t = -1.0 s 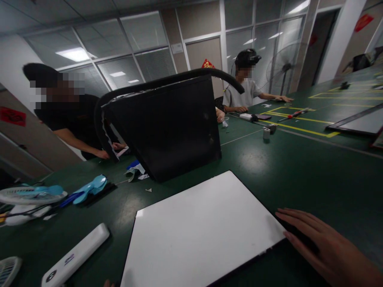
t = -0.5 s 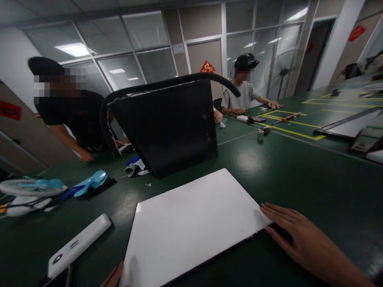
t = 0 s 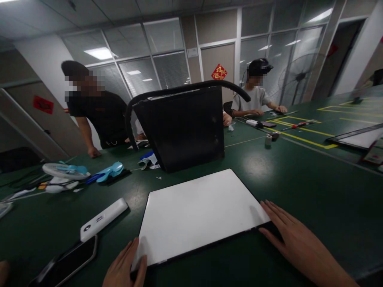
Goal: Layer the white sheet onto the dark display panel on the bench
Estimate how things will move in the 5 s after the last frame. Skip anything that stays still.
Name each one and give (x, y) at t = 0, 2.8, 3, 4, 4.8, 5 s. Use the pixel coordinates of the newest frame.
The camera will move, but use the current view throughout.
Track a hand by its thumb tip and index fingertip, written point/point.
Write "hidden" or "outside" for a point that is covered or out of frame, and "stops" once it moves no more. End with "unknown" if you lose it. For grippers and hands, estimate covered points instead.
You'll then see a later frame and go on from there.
dark display panel: (200, 214) (301, 236) (312, 235) (297, 229) (212, 255) (204, 243)
white sheet: (200, 212) (317, 238) (329, 231) (344, 213) (328, 197) (332, 198)
left hand: (142, 256)/(137, 241) (268, 212)/(266, 208) (278, 202)/(275, 201) (271, 197)/(263, 195) (168, 258)/(170, 253) (175, 286)/(178, 283)
right hand: (261, 231)/(261, 205) outside outside (314, 234)/(292, 209) (314, 215)/(298, 193) (317, 217)/(300, 192)

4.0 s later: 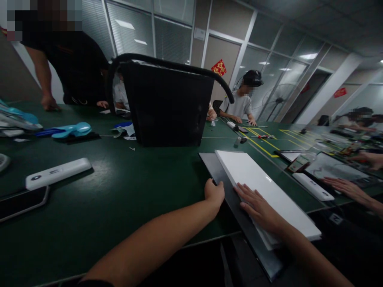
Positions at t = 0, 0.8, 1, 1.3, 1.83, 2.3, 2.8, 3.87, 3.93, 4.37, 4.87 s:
dark display panel: (233, 203) (171, 210) (167, 201) (174, 203) (172, 185) stops
white sheet: (260, 190) (258, 182) stops
translucent grey film: hidden (236, 178) (235, 178) (239, 179) (211, 186) (177, 195) (171, 187) (166, 184) stops
left hand: (224, 178)/(219, 177) (129, 207)/(131, 205) (130, 225)/(134, 225) (129, 260)/(139, 248) (131, 236)/(143, 210) (126, 223)/(129, 194) (123, 233)/(132, 217) (119, 218)/(114, 195) (118, 218)/(115, 195) (117, 219)/(116, 199) (118, 219)/(117, 201)
right hand: (241, 203)/(235, 188) (246, 194)/(242, 180) (247, 195)/(244, 179) (249, 193)/(253, 181) unknown

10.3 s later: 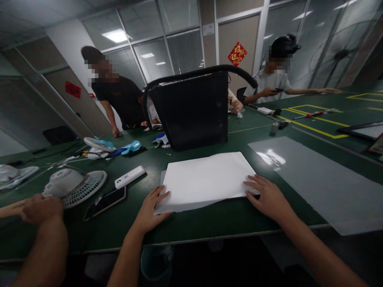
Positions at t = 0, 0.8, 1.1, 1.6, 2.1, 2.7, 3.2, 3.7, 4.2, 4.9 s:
glossy translucent film: (320, 177) (320, 177) (320, 177) (320, 177) (320, 177) (320, 177) (320, 177) (289, 173) (261, 169) (206, 180)
left hand: (169, 211)/(169, 193) (168, 202)/(166, 193) (168, 202)/(167, 194) (165, 198)/(165, 190) (166, 199)/(166, 191) (167, 201)/(166, 190) (167, 201)/(166, 191) (167, 201)/(166, 191) (166, 201)/(163, 188) (160, 197)/(162, 188)

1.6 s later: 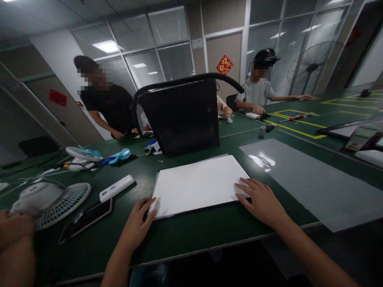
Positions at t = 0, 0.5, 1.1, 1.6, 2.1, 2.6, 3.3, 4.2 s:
glossy translucent film: (308, 178) (308, 178) (308, 178) (308, 178) (279, 174) (252, 170) (199, 186) (199, 185)
left hand: (155, 208)/(156, 200) (156, 210)/(157, 200) (158, 211)/(157, 199) (158, 212)/(157, 200) (158, 212)/(157, 201) (157, 212)/(153, 198) (150, 208)/(152, 198) (159, 217)/(157, 204)
right hand: (240, 194)/(236, 185) (242, 194)/(238, 188) (242, 194)/(238, 187) (248, 192)/(242, 185) unknown

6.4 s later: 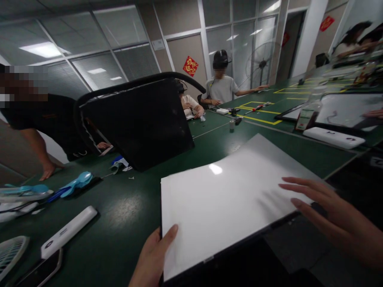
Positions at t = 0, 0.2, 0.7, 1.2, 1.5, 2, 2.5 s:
dark display panel: hidden (227, 198) (231, 172) (227, 163) (223, 161) (219, 164) (215, 167)
white sheet: hidden (239, 178) (255, 157) (252, 152) (254, 150) (257, 149) (264, 152)
glossy translucent film: hidden (287, 171) (279, 152) (273, 154) (273, 155) (270, 157) hidden
right hand: (297, 203)/(282, 186) (246, 230)/(226, 206) (221, 204)/(208, 183) (213, 180)/(208, 170) (210, 178)/(206, 166) (207, 168)/(206, 158) (207, 158)/(209, 149)

